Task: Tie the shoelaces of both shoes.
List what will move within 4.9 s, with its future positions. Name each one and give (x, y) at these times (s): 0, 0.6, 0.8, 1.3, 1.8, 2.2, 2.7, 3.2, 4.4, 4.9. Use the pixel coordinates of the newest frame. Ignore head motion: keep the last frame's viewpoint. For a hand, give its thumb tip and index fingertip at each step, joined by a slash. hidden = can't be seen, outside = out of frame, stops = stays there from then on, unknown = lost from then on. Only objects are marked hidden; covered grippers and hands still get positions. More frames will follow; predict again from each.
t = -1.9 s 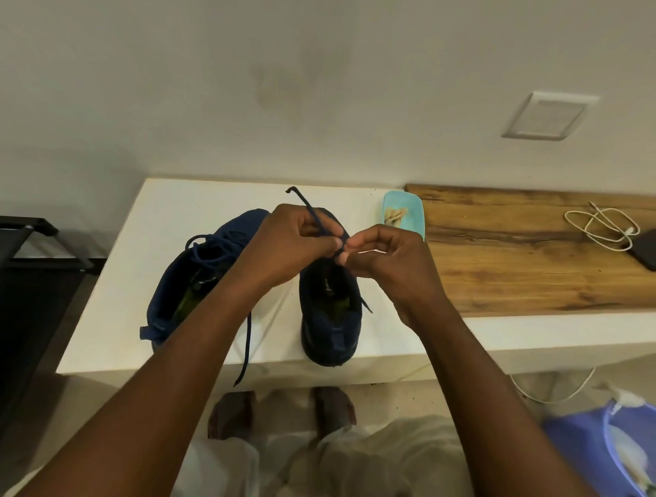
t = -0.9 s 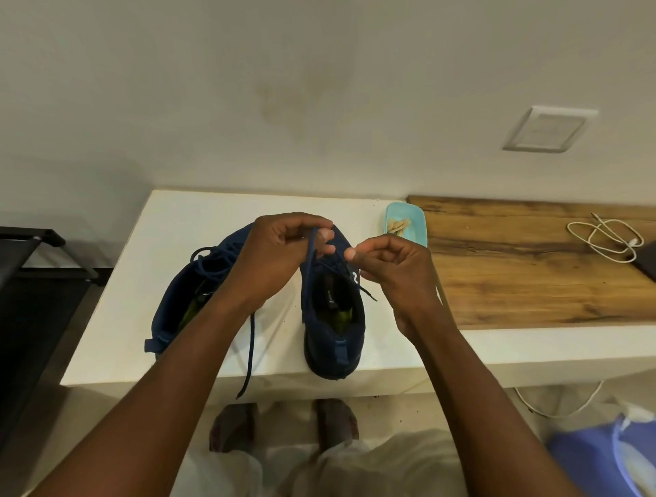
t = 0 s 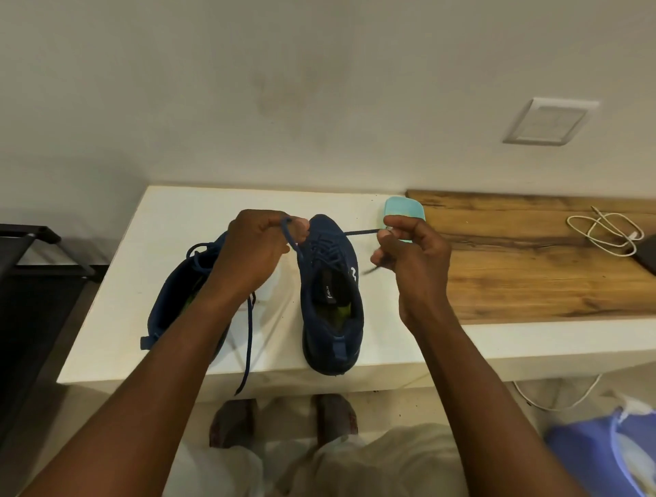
left hand: (295, 224)/(301, 232) (306, 242)/(289, 252) (326, 276)/(317, 257) (321, 271)/(312, 264) (307, 223)/(303, 259) (317, 234)/(324, 230) (326, 234)/(331, 245) (331, 243)/(339, 237) (329, 247)/(320, 244) (305, 273)/(294, 286)
right hand: (383, 231)/(386, 219) (362, 257)/(352, 243) (348, 265)/(341, 254) (332, 280)/(339, 258) (359, 242)/(370, 264) (353, 239)/(344, 233) (340, 244)/(346, 232) (337, 247)/(346, 233) (355, 238)/(346, 247) (379, 236)/(377, 245)

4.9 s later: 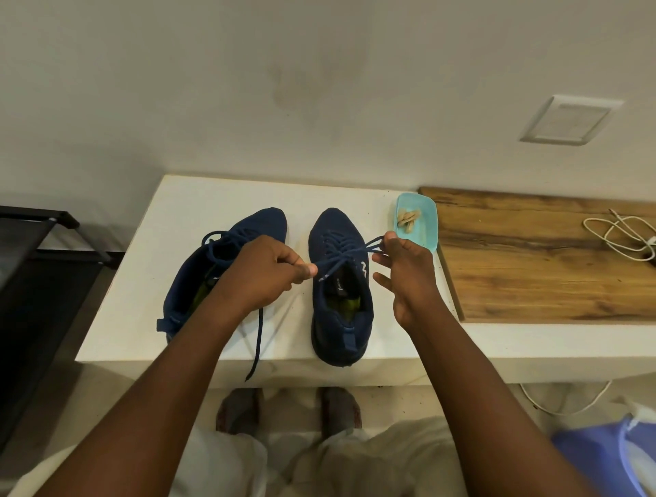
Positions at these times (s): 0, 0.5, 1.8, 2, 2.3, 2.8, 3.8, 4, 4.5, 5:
navy blue sneaker (right foot): (340, 288) (333, 289) (249, 312) stops
navy blue sneaker (left foot): (208, 274) (208, 274) (208, 274) (208, 288) (237, 297) (240, 298) (234, 299) stops
left hand: (317, 264)/(306, 277) (323, 282)/(310, 276) (206, 215)/(208, 213) (201, 272)/(193, 246) (222, 314)/(220, 288) (221, 250)/(223, 255) (234, 194)/(248, 210) (240, 202)/(245, 220) (249, 233)/(242, 231) (254, 219)/(242, 220)
right hand: (392, 230)/(390, 239) (385, 225)/(387, 232) (275, 245)/(274, 235) (227, 291)/(262, 266) (272, 285)/(279, 288) (304, 234)/(306, 243) (264, 215)/(259, 205) (259, 231)/(262, 226) (260, 243)/(239, 228) (282, 207)/(280, 200)

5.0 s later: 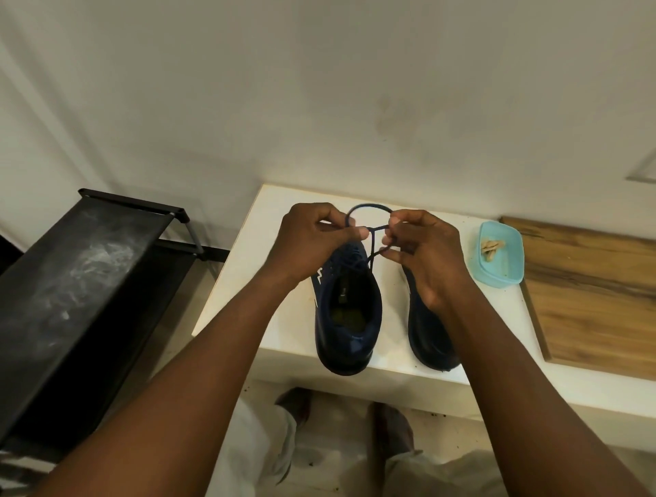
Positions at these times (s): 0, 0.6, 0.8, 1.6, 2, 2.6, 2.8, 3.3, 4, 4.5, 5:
left hand: (367, 234)/(354, 233) (345, 256)/(353, 248) (327, 248)/(327, 246) (333, 261)/(326, 265) (323, 255)/(331, 248) (342, 223)/(350, 230) (349, 232)/(359, 236) (352, 247)/(360, 248) (353, 257)/(354, 249) (351, 245)/(357, 240) (327, 261)/(319, 261)
right hand: (391, 225)/(388, 219) (403, 227)/(398, 223) (417, 226)/(413, 224) (368, 258)/(384, 278) (370, 235)/(354, 241) (365, 245)/(370, 239) (362, 245)/(375, 235) (360, 248)/(356, 245) (364, 254)/(360, 247) (377, 237)/(360, 239) (387, 238)/(376, 251)

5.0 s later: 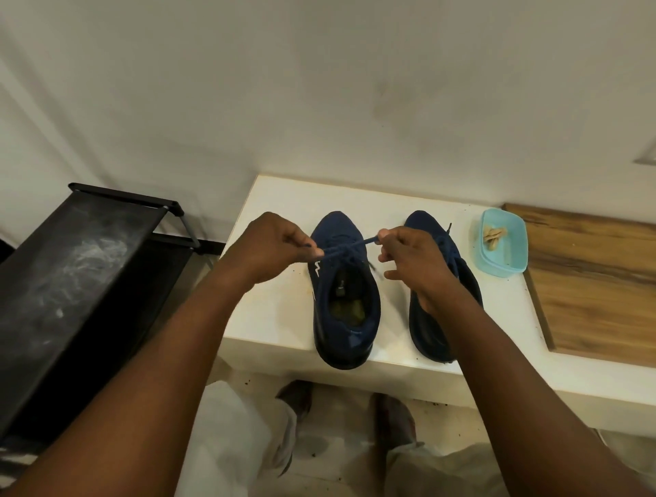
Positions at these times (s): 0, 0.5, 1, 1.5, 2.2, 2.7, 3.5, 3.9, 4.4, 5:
navy blue sneaker (right foot): (459, 277) (459, 277) (459, 277) (459, 277) (459, 277) (459, 277) (459, 277) (459, 277) (454, 296) (455, 289)
navy blue sneaker (left foot): (344, 291) (344, 291) (344, 292) (344, 291) (346, 291) (344, 291) (342, 283) (346, 280) (343, 269) (343, 269)
left hand: (324, 254)/(315, 253) (321, 258)/(315, 260) (335, 263)/(328, 267) (329, 259)/(325, 270) (330, 270)/(329, 274) (332, 274)/(326, 279) (316, 276)/(311, 238) (333, 275)/(339, 242) (452, 277)/(430, 248) (410, 279)/(421, 265)
right hand: (386, 229)/(374, 242) (390, 225)/(373, 231) (366, 234)/(362, 242) (374, 227)/(371, 231) (363, 227)/(364, 241) (366, 227)/(362, 239) (378, 274)/(369, 243) (367, 271)/(376, 241) (454, 286)/(458, 251) (467, 280)/(468, 261)

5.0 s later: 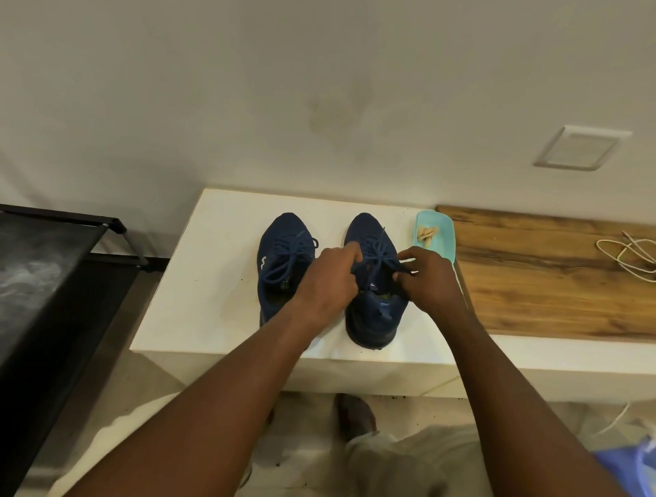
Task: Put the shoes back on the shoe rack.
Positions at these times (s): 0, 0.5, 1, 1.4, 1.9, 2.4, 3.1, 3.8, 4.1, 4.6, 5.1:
navy blue sneaker (right foot): (376, 281) (378, 283) (366, 284) (258, 184) (139, 95) outside outside outside (14, 387) (16, 397) (13, 399)
navy blue sneaker (left foot): (284, 272) (290, 277) (269, 278) (197, 205) (79, 139) outside outside outside (0, 424) outside outside
left hand: (348, 277)/(357, 264) (313, 316)/(302, 298) (274, 314)/(274, 309) (215, 244)/(219, 237) (124, 215)/(121, 194) outside outside/(6, 493) (25, 449)/(14, 441) (32, 426)/(23, 427) (35, 427)/(23, 424) (26, 436)/(17, 433)
right hand: (399, 275)/(400, 258) (347, 331)/(360, 295) (363, 317)/(358, 298) (274, 237)/(265, 225) (193, 214)/(164, 185) (44, 229)/outside (45, 428)/(23, 427) (58, 391)/(38, 381) (58, 373)/(38, 371) (52, 387)/(26, 381) (59, 390)/(43, 389)

